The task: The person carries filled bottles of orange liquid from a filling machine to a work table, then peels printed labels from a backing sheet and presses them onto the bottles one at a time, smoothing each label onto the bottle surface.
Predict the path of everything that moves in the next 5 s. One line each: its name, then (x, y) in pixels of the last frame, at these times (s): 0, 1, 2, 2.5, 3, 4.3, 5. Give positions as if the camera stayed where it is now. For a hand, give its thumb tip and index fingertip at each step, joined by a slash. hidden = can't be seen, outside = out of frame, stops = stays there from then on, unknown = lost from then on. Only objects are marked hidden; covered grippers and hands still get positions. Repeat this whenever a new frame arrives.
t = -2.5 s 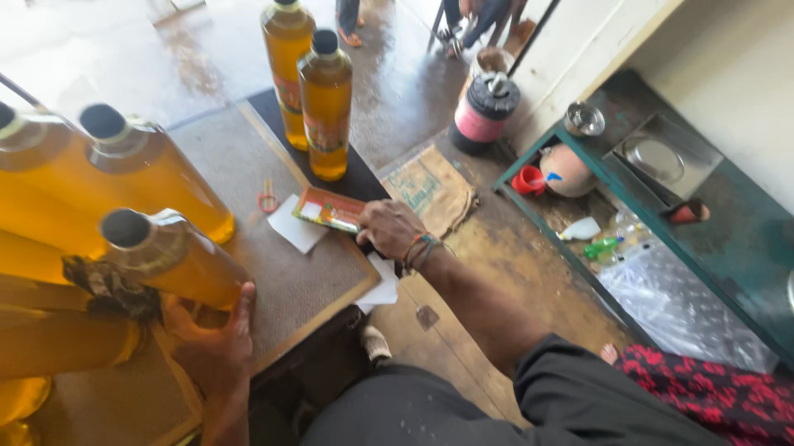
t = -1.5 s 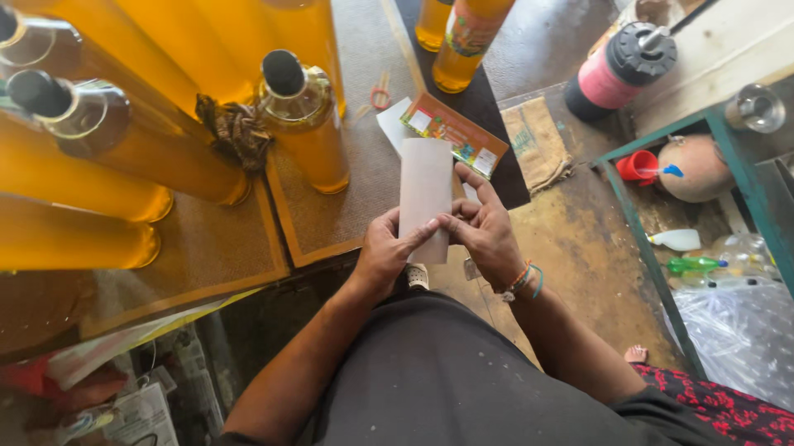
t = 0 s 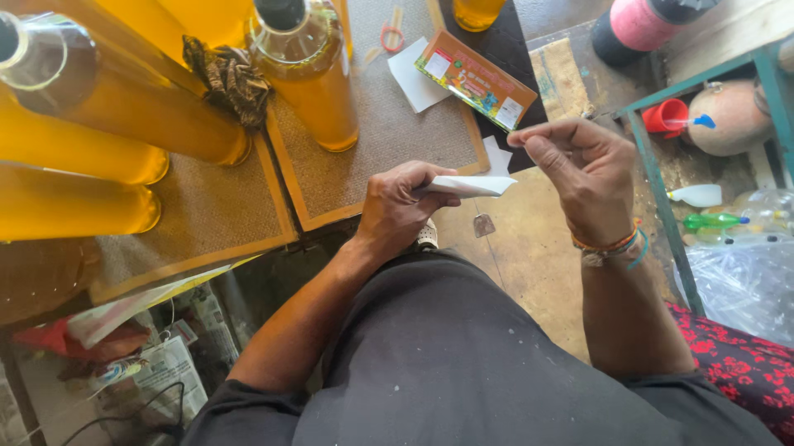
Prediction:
orange printed label: (469, 186) (472, 188) (463, 203) (547, 169) (617, 141) (496, 140) (384, 176)
white backing paper: (459, 188) (465, 206) (446, 208) (443, 135) (426, 98) (423, 74) (423, 74)
left hand: (456, 199)/(453, 178) (447, 150)/(467, 149) (444, 181)/(440, 175) (421, 112)/(415, 116) (398, 86)/(392, 87) (403, 177)/(398, 173) (302, 178)/(300, 182)
right hand: (526, 147)/(522, 135) (507, 186)/(507, 187) (479, 206)/(481, 198) (587, 171)/(590, 165) (638, 145)/(646, 140) (475, 193)/(474, 178) (448, 125)/(443, 117)

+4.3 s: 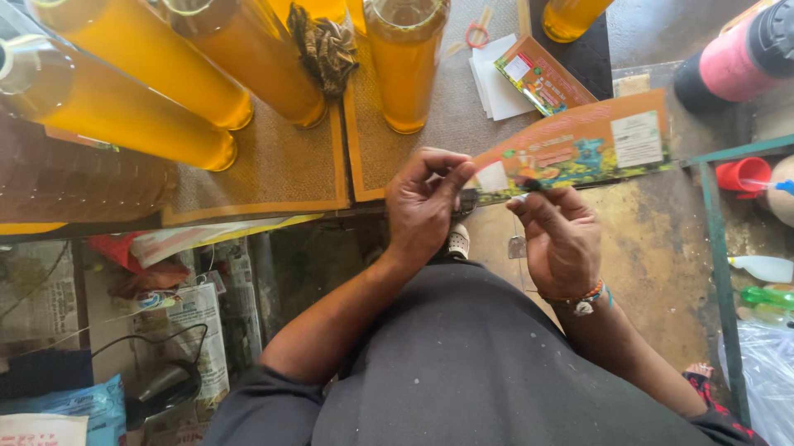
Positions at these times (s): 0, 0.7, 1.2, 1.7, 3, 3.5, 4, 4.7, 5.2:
black-capped bottle of orange liquid: (404, 59) (404, 59) (404, 59) (404, 59) (419, 58) (421, 43) (442, 55) (408, 49) (413, 26)
orange printed label: (571, 149) (450, 164) (429, 121) (426, 113) (444, 90) (418, 98) (440, 97) (392, 90) (400, 93)
left hand: (468, 168)/(464, 164) (373, 150)/(370, 154) (351, 114)/(345, 117) (351, 105)/(344, 108) (425, 1)/outside outside (435, 3)/outside (494, 141)/(418, 104) (471, 58)/outside
right hand: (535, 199)/(537, 184) (524, 125)/(521, 117) (496, 76)/(501, 73) (496, 68)/(501, 65) (422, 163)/(506, 102) (439, 75)/(451, 20) (492, 27)/outside outside outside

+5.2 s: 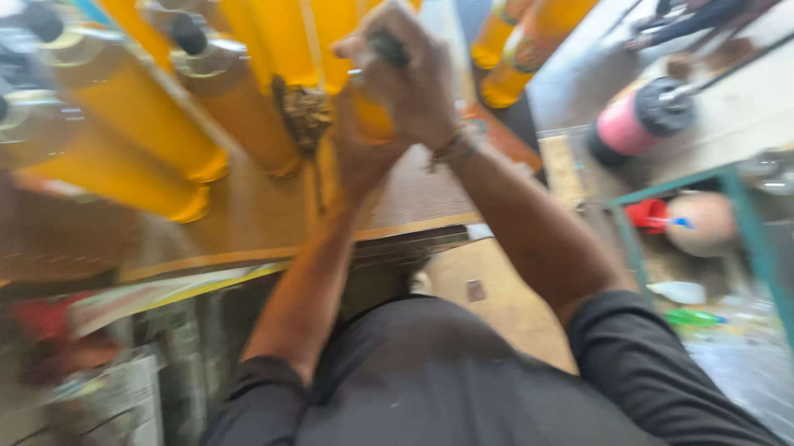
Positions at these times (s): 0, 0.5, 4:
left hand: (422, 123)/(365, 73) (408, 157)/(368, 106) unknown
right hand: (353, 46)/(358, 45) (421, 75)/(361, 76) (573, 155)/(592, 143)

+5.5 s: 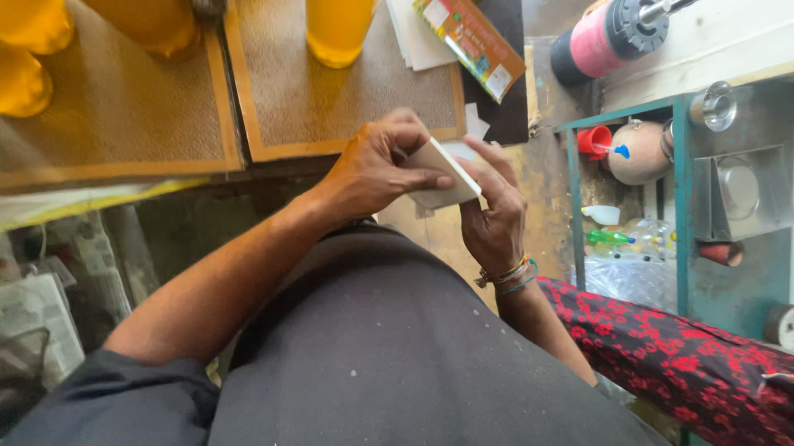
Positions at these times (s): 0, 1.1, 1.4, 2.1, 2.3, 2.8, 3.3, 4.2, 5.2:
orange printed label: (440, 173) (427, 168) (426, 170) (442, 164) (422, 164) (434, 160) (434, 174) (448, 167) (458, 157)
white backing paper: (434, 177) (422, 169) (421, 171) (570, 125) (481, 193) (421, 185) (412, 179) (425, 172) (438, 163)
left hand: (448, 182)/(439, 165) (431, 181)/(420, 159) (432, 185)/(419, 164) (417, 200)/(407, 187) (423, 150)/(428, 148) (429, 153)/(437, 152) (416, 150)/(403, 116) (421, 159)/(417, 120) (438, 157)/(450, 97)
right hand: (455, 179)/(450, 156) (446, 195)/(463, 164) (448, 195)/(467, 166) (601, 138)/(592, 138) (540, 171)/(530, 173) (467, 169)/(475, 171) (463, 176)/(487, 138) (471, 178)/(472, 164) (471, 166)/(482, 158)

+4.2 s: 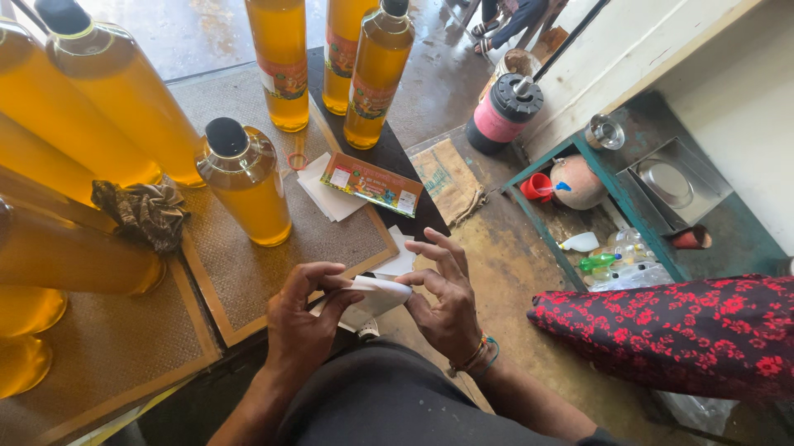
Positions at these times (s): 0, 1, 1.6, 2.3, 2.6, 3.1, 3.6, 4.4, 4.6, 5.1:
orange printed label: (378, 292) (378, 286) (367, 294) (391, 268) (457, 233) (490, 235) (466, 238) (448, 241) (443, 243) (388, 266)
white backing paper: (362, 304) (371, 293) (364, 295) (366, 373) (354, 279) (348, 214) (343, 203) stops
left hand: (356, 295)/(340, 269) (363, 291)/(350, 252) (352, 294)/(343, 271) (309, 339)/(297, 350) (331, 256)/(332, 249) (324, 203)/(328, 198) (339, 184)/(332, 177) (385, 249)/(378, 245) (375, 246)/(373, 247) (313, 270)/(310, 270)
right hand: (402, 292)/(396, 282) (393, 286)/(398, 279) (387, 289)/(390, 284) (414, 265)/(419, 259) (481, 245)/(480, 235) (508, 241)/(515, 234) (484, 240)/(480, 232) (443, 265)/(437, 261) (437, 273)/(430, 265) (430, 259)/(422, 252)

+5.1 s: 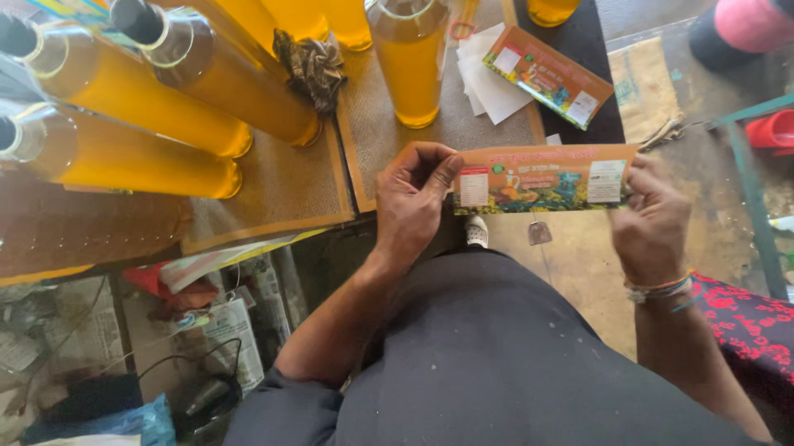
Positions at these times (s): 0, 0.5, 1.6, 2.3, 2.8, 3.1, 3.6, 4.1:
black-capped bottle of orange liquid: (411, 59) (411, 59) (411, 59) (411, 59) (417, 34) (414, 37) (399, 30) (393, 46)
orange printed label: (543, 178) (462, 156) (439, 95) (436, 85) (429, 82) (432, 81) (436, 73) (420, 81)
left hand: (457, 161)/(454, 159) (379, 153)/(376, 155) (360, 95)/(350, 95) (426, 139)/(417, 117) (410, 131)/(404, 100) (415, 120)/(397, 84) (444, 83)/(400, 54) (444, 99)/(393, 70)
right hand: (601, 184)/(592, 172) (536, 113)/(537, 111) (499, 48)/(518, 29) (456, 124)/(518, 86) (430, 152)/(435, 127) (435, 114)/(447, 85) (406, 101)/(434, 17) (539, 98)/(584, 56)

